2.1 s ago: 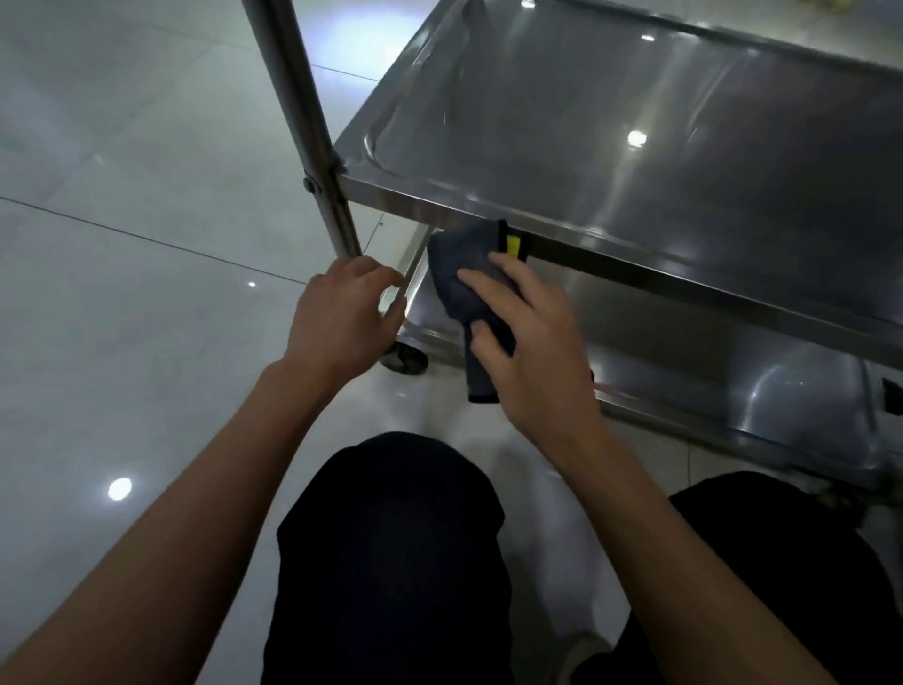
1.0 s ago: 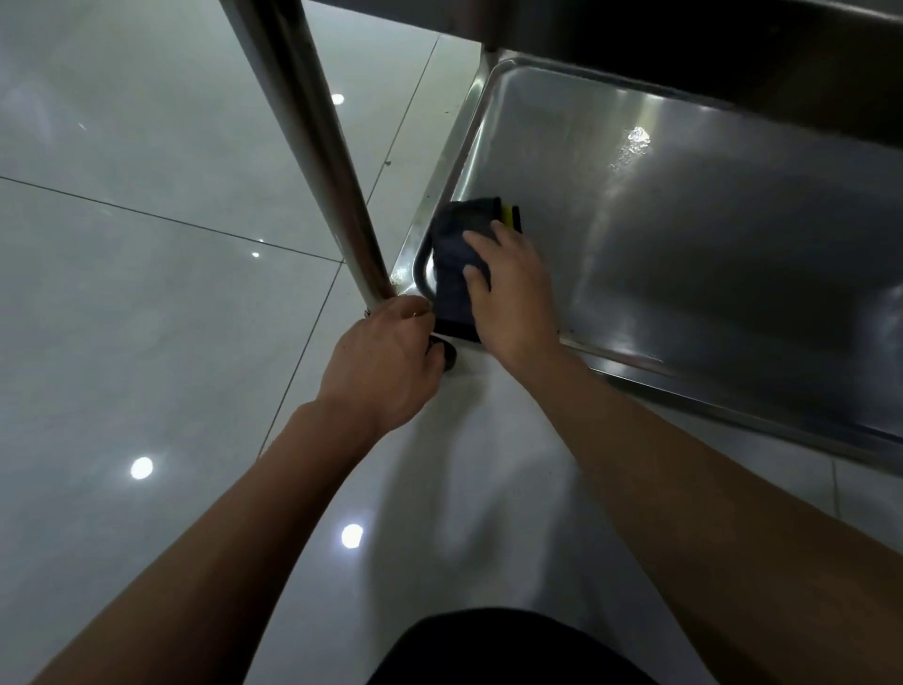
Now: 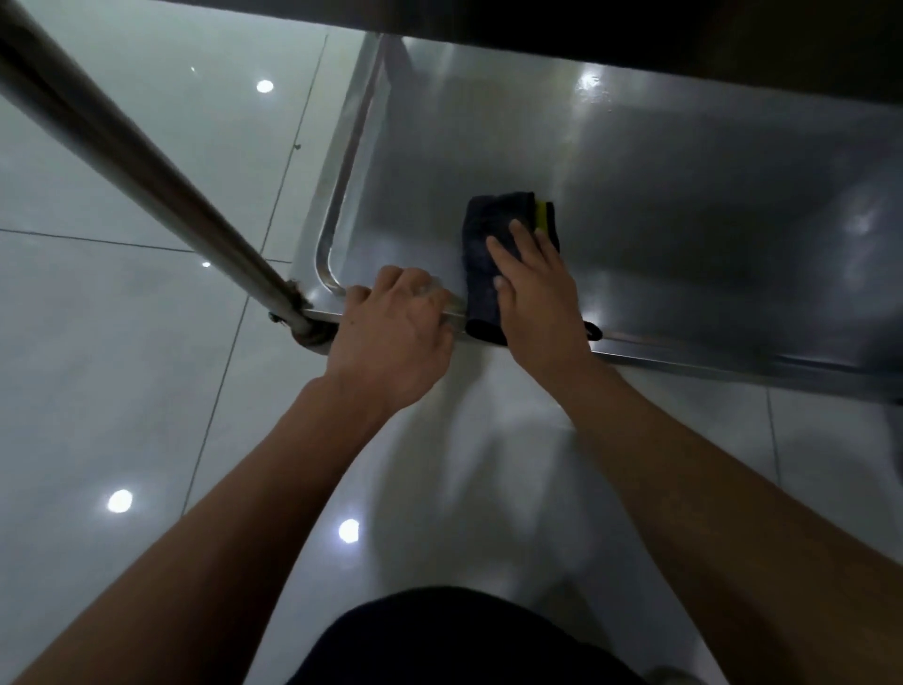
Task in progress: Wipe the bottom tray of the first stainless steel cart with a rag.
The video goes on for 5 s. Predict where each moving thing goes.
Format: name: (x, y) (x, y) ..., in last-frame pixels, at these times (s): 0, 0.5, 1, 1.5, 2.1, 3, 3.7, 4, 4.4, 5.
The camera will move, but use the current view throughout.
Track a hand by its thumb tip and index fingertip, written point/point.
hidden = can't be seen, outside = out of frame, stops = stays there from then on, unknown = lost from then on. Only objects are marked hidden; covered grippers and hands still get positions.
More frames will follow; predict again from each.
dark grey rag with yellow stripe: (508, 263) (670, 288) (617, 274) (443, 210) (402, 192) (669, 210) (670, 298) (674, 297) (669, 292) (861, 315)
left hand: (442, 321)/(446, 298) (524, 326)/(512, 316) (482, 307)/(482, 299) (391, 294)/(392, 295) (388, 300)/(388, 299) (591, 332)/(572, 283) (585, 342)/(566, 288) (576, 356)/(562, 290) (620, 342)/(605, 315) (779, 375)/(780, 339)
right hand: (503, 276)/(495, 239) (666, 301)/(661, 265) (609, 284)/(601, 245) (433, 212)/(420, 180) (401, 194)/(383, 160) (668, 214)/(661, 176) (666, 307)/(658, 268) (670, 316)/(660, 260) (656, 303)/(656, 264) (865, 332)/(853, 294)

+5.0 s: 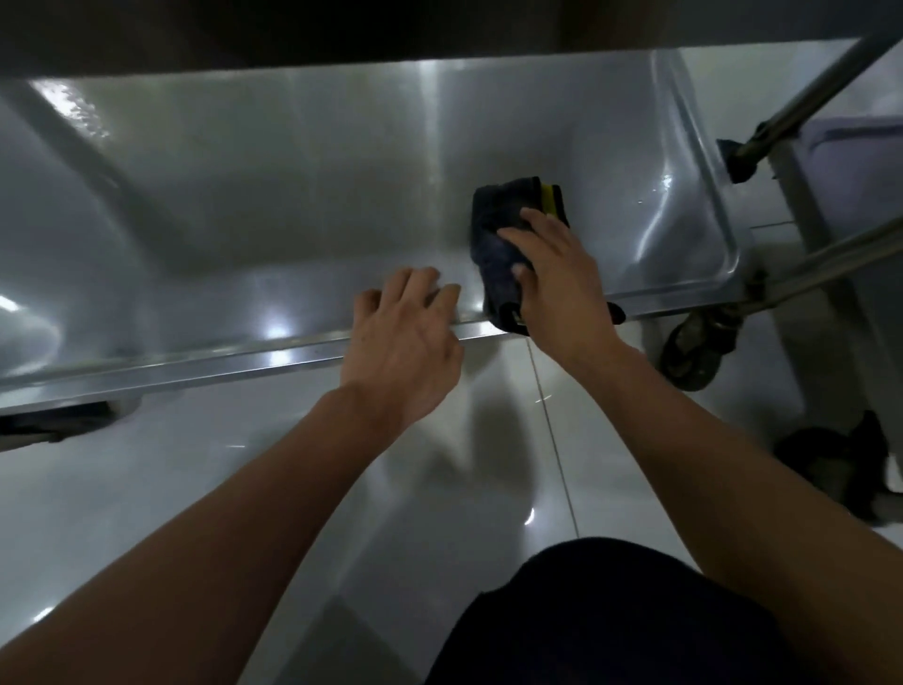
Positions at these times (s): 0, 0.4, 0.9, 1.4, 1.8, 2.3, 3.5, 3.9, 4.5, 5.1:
dark grey rag with yellow stripe: (519, 251) (670, 237) (667, 238) (370, 220) (363, 214) (579, 185) (447, 141) (328, 177) (424, 219) (682, 221)
left hand: (444, 338)/(447, 298) (506, 319)/(502, 307) (487, 323)/(495, 284) (305, 303)/(313, 284) (321, 294)/(322, 271) (503, 285)/(513, 246) (330, 257)/(333, 247) (299, 289)/(321, 274) (377, 300)/(381, 287) (483, 316)/(497, 298)
right hand: (525, 267)/(509, 232) (678, 257)/(667, 212) (673, 249)/(665, 210) (378, 248)/(354, 209) (377, 237)/(353, 202) (593, 190)/(573, 155) (452, 146)/(429, 109) (335, 182)/(303, 152) (431, 232)/(409, 198) (684, 235)/(674, 203)

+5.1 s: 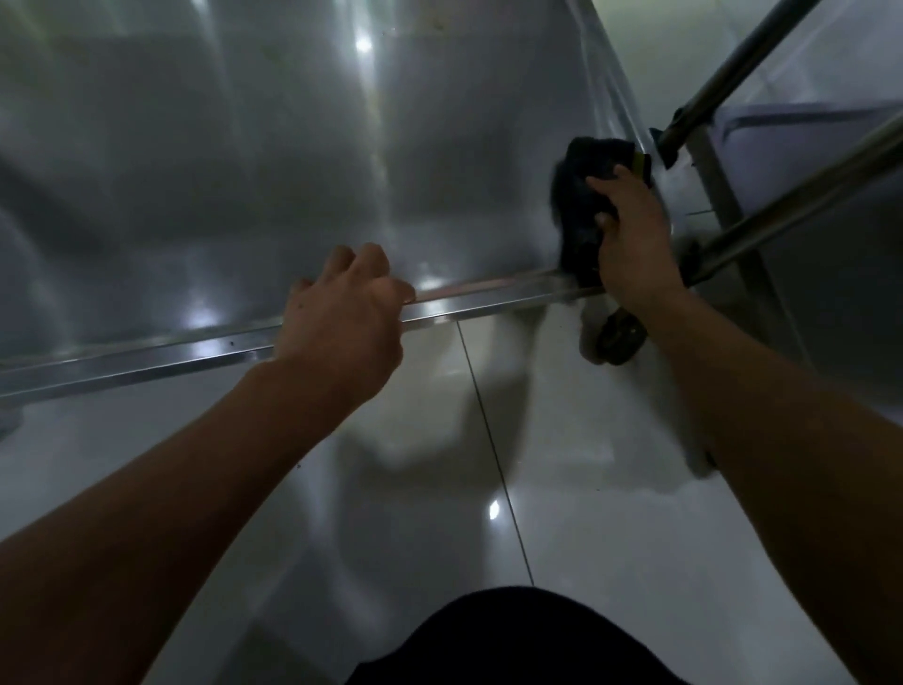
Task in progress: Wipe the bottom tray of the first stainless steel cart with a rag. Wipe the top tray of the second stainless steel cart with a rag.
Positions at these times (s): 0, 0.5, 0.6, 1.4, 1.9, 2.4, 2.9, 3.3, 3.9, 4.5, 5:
dark grey rag with yellow stripe: (598, 209) (608, 236) (584, 248) (499, 313) hidden hidden hidden hidden hidden hidden hidden
left hand: (390, 315)/(406, 294) (395, 318)/(410, 299) (396, 316)/(409, 299) (342, 341)/(372, 318) unknown
right hand: (600, 223)/(590, 190) (603, 240)/(605, 216) (570, 251)/(583, 223) (503, 361)/(491, 303) unknown

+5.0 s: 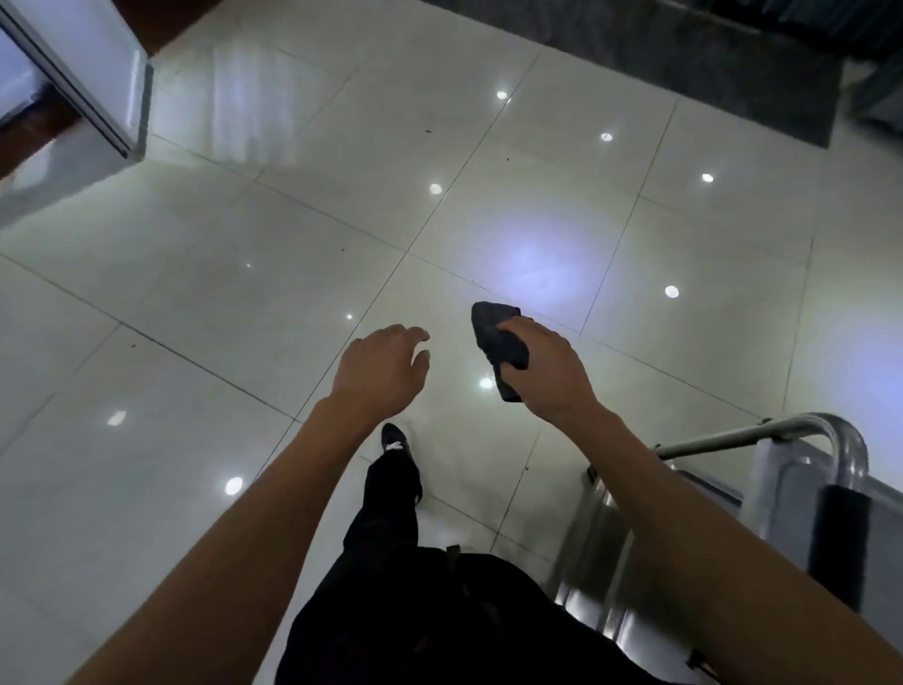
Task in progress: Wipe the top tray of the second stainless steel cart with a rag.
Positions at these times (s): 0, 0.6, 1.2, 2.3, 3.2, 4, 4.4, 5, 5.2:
dark grey rag with yellow stripe: (499, 343) (608, 232) (804, 197) outside outside outside outside outside (873, 557)
left hand: (423, 347)/(423, 331) (547, 196)/(551, 194) (760, 154)/(759, 158) outside outside outside outside outside outside
right hand: (510, 366)/(501, 326) (606, 247)/(613, 223) (796, 210)/(813, 191) outside outside outside outside outside (869, 544)/(874, 565)

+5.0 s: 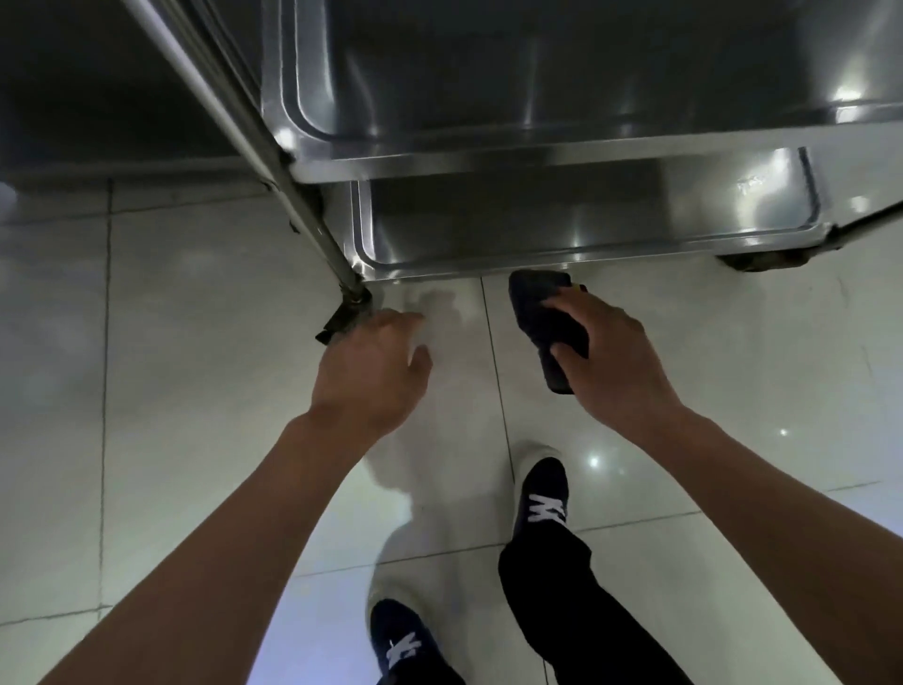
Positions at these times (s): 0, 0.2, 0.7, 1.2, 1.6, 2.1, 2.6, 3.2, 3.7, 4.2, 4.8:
dark grey rag with yellow stripe: (549, 323) (510, 291) (471, 248) (454, 244) (395, 240) (453, 234) (564, 226) (580, 223) (467, 210) (376, 205) (516, 187)
left hand: (420, 348)/(421, 325) (412, 318)/(413, 294) (419, 290)/(420, 269) (397, 290)/(394, 282) (385, 300)/(384, 292) (413, 293)/(408, 277) (525, 260)/(517, 258) (522, 268)/(525, 258) (405, 265)/(403, 264) (393, 275)/(394, 272) (474, 246)/(469, 244)
right hand: (559, 346)/(545, 305) (520, 312)/(511, 276) (468, 255)/(465, 228) (444, 253)/(444, 221) (389, 249)/(379, 223) (450, 241)/(442, 213) (561, 231)/(559, 202) (575, 226)/(576, 197) (453, 214)/(454, 182) (369, 211)/(356, 186) (510, 190)/(507, 163)

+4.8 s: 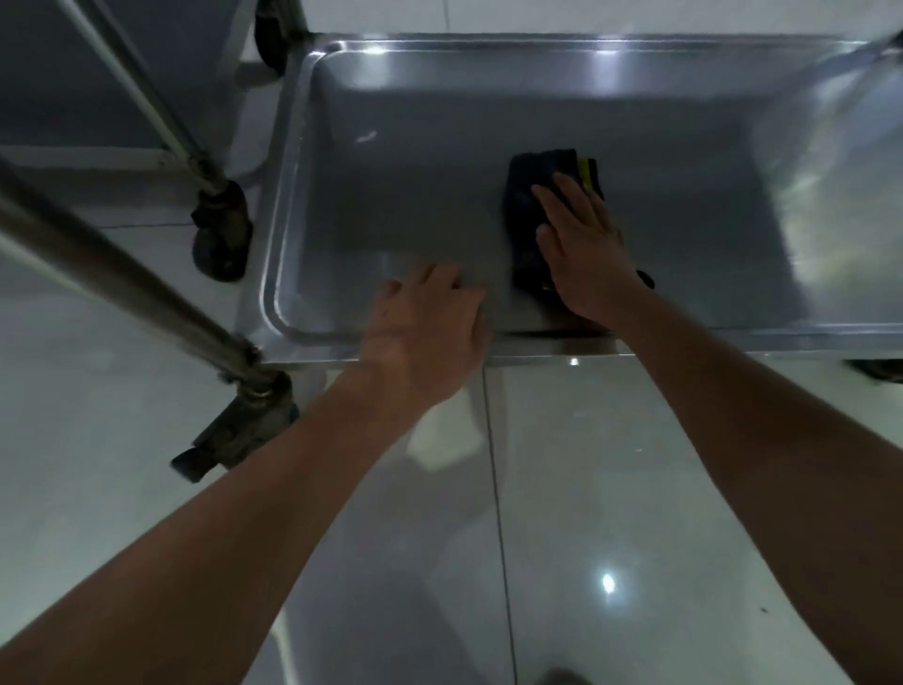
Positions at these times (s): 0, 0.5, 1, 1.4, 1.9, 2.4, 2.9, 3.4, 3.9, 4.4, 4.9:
dark grey rag with yellow stripe: (556, 220) (679, 229) (459, 184) (319, 184) (541, 224) (657, 290) (669, 300) (670, 294) (727, 280) outside outside
left hand: (477, 311)/(470, 307) (527, 292)/(525, 287) (358, 307)/(352, 296) (348, 318)/(346, 292) (484, 325)/(486, 309) (548, 362)/(541, 341) (551, 386)/(543, 329) (535, 402)/(531, 337) (697, 359)/(651, 334) outside/(854, 307) (891, 319)/(864, 305)
right hand: (544, 225)/(541, 185) (662, 226)/(667, 190) (441, 185)/(439, 164) (309, 191)/(291, 164) (534, 230)/(527, 205) (649, 297)/(642, 256) (732, 408)/(714, 352) (633, 312)/(633, 254) (715, 313)/(683, 276) outside outside

